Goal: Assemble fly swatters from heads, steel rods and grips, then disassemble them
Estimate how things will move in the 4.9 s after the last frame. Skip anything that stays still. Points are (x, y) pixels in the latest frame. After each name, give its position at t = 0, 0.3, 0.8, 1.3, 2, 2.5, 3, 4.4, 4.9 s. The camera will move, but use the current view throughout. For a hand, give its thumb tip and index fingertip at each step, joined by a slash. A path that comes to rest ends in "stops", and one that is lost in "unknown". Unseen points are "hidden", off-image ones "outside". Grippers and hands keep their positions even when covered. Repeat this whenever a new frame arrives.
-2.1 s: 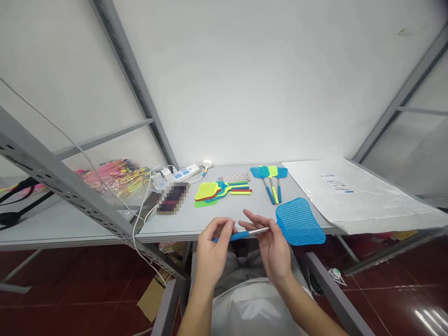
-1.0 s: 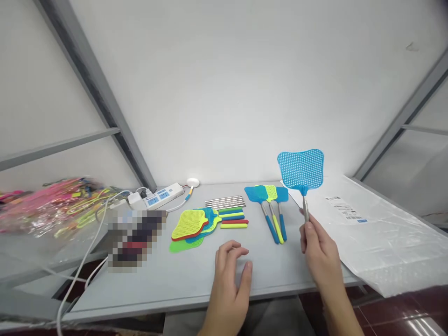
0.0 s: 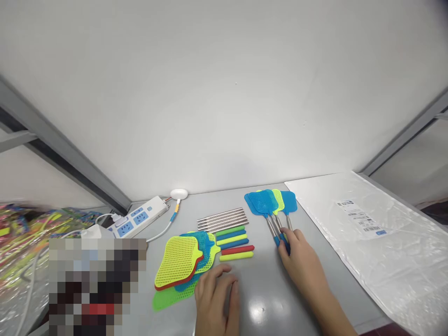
blue fly swatter: (270, 217) (271, 217) (276, 217) (270, 228) stops
yellow-green grip: (237, 256) (237, 256) (237, 256) (237, 256) (248, 282) (247, 287) (223, 308) (233, 291) (237, 275)
telescopic steel rod: hidden hidden hidden hidden (223, 217) (222, 217) (220, 217) (241, 290) (239, 276)
left hand: (232, 286)/(239, 283) (231, 284)/(235, 280) (222, 281)/(224, 277) (232, 292)/(236, 279) (239, 293)/(240, 282) (246, 302)/(244, 285) (222, 312)/(219, 298) (237, 298)/(239, 287) (243, 282)/(245, 272)
right hand: (285, 239)/(281, 231) (285, 240)/(280, 230) (283, 239)/(276, 226) (262, 254)/(256, 246) (216, 216)/(216, 210) (213, 223)/(211, 217) (209, 220)/(207, 214) (222, 285)/(232, 317) (228, 257)/(226, 282)

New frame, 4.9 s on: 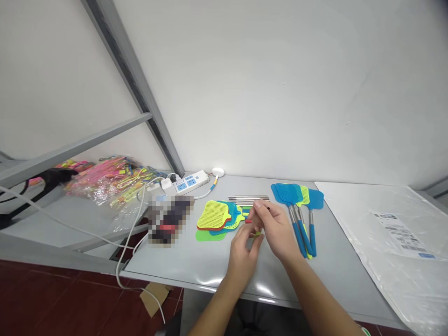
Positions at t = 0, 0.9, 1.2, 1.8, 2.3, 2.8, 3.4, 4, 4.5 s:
yellow-green grip: (255, 234) (251, 243) (250, 243) (253, 241) (261, 236) (265, 238) (269, 240) hidden hidden
telescopic steel rod: (262, 217) (253, 228) (254, 227) (258, 229) (271, 237) (257, 235) (239, 246) (259, 242) (264, 248)
yellow-green swatter head: (214, 215) (214, 215) (214, 215) (214, 215) (214, 215) (215, 215) (212, 222) (231, 229) (244, 229)
red swatter head: (215, 228) (215, 228) (215, 228) (215, 228) (215, 228) (215, 228) (203, 213) (206, 228) (206, 228)
left hand: (260, 236)/(262, 231) (256, 243)/(264, 232) (256, 243)/(263, 231) (258, 242)/(265, 228) (262, 242)/(265, 230) (214, 231)/(208, 217) (211, 237)/(213, 229) (215, 247)/(224, 242) (232, 238)/(221, 228)
right hand: (257, 202)/(252, 219) (248, 213)/(254, 233) (245, 214)/(252, 232) (250, 219)/(252, 234) (264, 234)/(255, 231) (254, 236)/(249, 230) (243, 245)/(238, 245) (254, 248)/(250, 233) (260, 249)/(255, 253)

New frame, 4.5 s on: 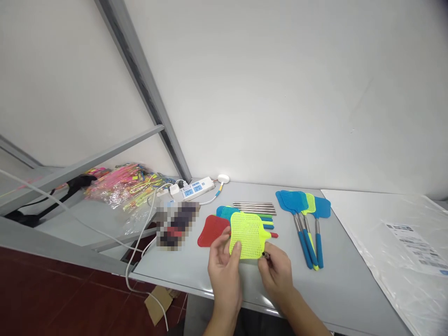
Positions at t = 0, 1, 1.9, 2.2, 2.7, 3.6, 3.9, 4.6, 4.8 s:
yellow-green grip: hidden hidden hidden hidden (288, 264) (294, 272) (297, 286) outside outside
telescopic steel rod: (267, 256) (261, 252) (253, 250) (250, 251) (249, 249) (237, 258) (234, 271) outside outside
yellow-green swatter head: (248, 235) (223, 229) (217, 236) (216, 236) (212, 235) (201, 251) (191, 262) outside outside
left hand: (236, 244)/(226, 234) (236, 235)/(236, 225) (237, 238)/(232, 230) (241, 241)/(235, 233) (235, 240)/(236, 235) (217, 249)/(222, 243) (211, 261)/(217, 253) outside outside
right hand: (263, 256)/(258, 260) (256, 256)/(252, 247) (252, 253)/(245, 243) (249, 254)/(244, 245) (248, 252)/(246, 244) (237, 259)/(236, 253) (238, 273)/(234, 263) outside outside

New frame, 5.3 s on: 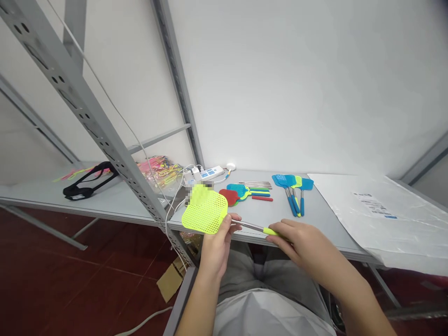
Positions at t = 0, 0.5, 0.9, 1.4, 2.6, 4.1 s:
yellow-green grip: (279, 235) (283, 248) (288, 258) (270, 250) (298, 306) hidden
telescopic steel rod: (249, 226) (255, 236) (258, 242) (250, 235) (261, 253) (262, 237)
yellow-green swatter head: (206, 210) (208, 213) (212, 212) (211, 208) (238, 211) (209, 220)
left hand: (229, 215)/(234, 215) (227, 219)/(242, 222) (232, 220)/(247, 228) (229, 214)/(244, 217) (244, 227)/(265, 234) (241, 227)/(253, 227)
right hand: (270, 236)/(270, 239) (279, 253)/(271, 245) (277, 259)/(277, 271) (266, 248)/(260, 244) (262, 250)/(266, 270) (272, 244)/(271, 249)

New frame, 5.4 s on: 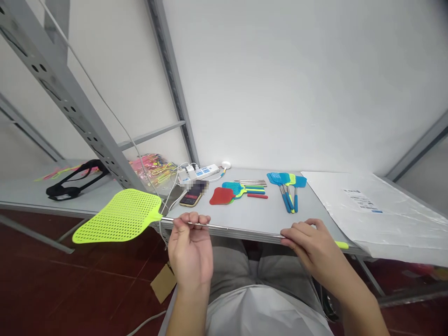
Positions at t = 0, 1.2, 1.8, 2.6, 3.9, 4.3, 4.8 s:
yellow-green grip: (339, 245) (346, 229) (342, 228) (309, 227) (308, 228) (313, 230) (296, 230)
telescopic steel rod: (234, 231) (191, 227) (191, 216) (183, 217) (239, 223) (254, 220) (249, 224)
yellow-green swatter head: (119, 217) (33, 212) (75, 198) (66, 197) (158, 211) (183, 206) (184, 211)
left hand: (179, 218)/(190, 223) (136, 221)/(150, 228) (200, 211)/(210, 206) (199, 213)/(217, 211) (176, 214)/(190, 218) (191, 210)/(202, 202) (195, 209)/(196, 204)
right hand: (284, 241)/(280, 241) (300, 234)/(298, 231) (299, 229)/(295, 224) (304, 230)/(300, 227) (303, 229)/(299, 227) (308, 230)/(304, 229) (288, 233)/(285, 234)

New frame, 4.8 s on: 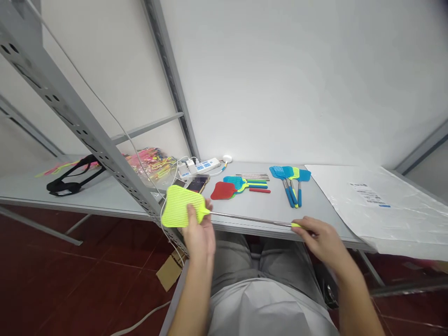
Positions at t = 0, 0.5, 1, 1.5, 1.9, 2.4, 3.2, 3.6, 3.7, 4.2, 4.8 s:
yellow-green grip: (301, 227) (270, 238) (270, 230) (305, 180) (297, 179) (295, 180) (285, 182) stops
telescopic steel rod: (251, 219) (251, 228) (252, 218) (301, 181) (297, 180) (295, 180) hidden hidden hidden hidden (283, 162)
yellow-green swatter head: (183, 207) (213, 207) (226, 193) (297, 167) (294, 167) stops
red grip: (260, 190) (260, 190) (260, 190) (260, 190) (260, 190) (260, 190) (262, 202) (255, 199) (253, 197) (258, 199) (257, 201)
telescopic steel rod: hidden hidden hidden (250, 169) (250, 169) (250, 169) (249, 172) (250, 171) (251, 166) (267, 155) (262, 167)
left hand: (195, 205)/(196, 200) (227, 210)/(229, 204) (240, 198)/(245, 196) (281, 196)/(286, 195) (281, 201)/(287, 200) (281, 201)/(288, 202) (251, 199)/(255, 192) (252, 192)/(254, 185) (251, 190)/(252, 184) (256, 194)/(258, 189) (257, 195)/(260, 194)
right hand: (292, 228)/(289, 229) (263, 237)/(265, 247) (265, 231)/(258, 223) (306, 188)/(305, 185) (299, 183)/(299, 184) (296, 183)/(297, 185) (253, 170)/(254, 170) (250, 170)/(251, 169) (252, 167)/(252, 166) (260, 164)/(264, 162) (255, 177)/(251, 177)

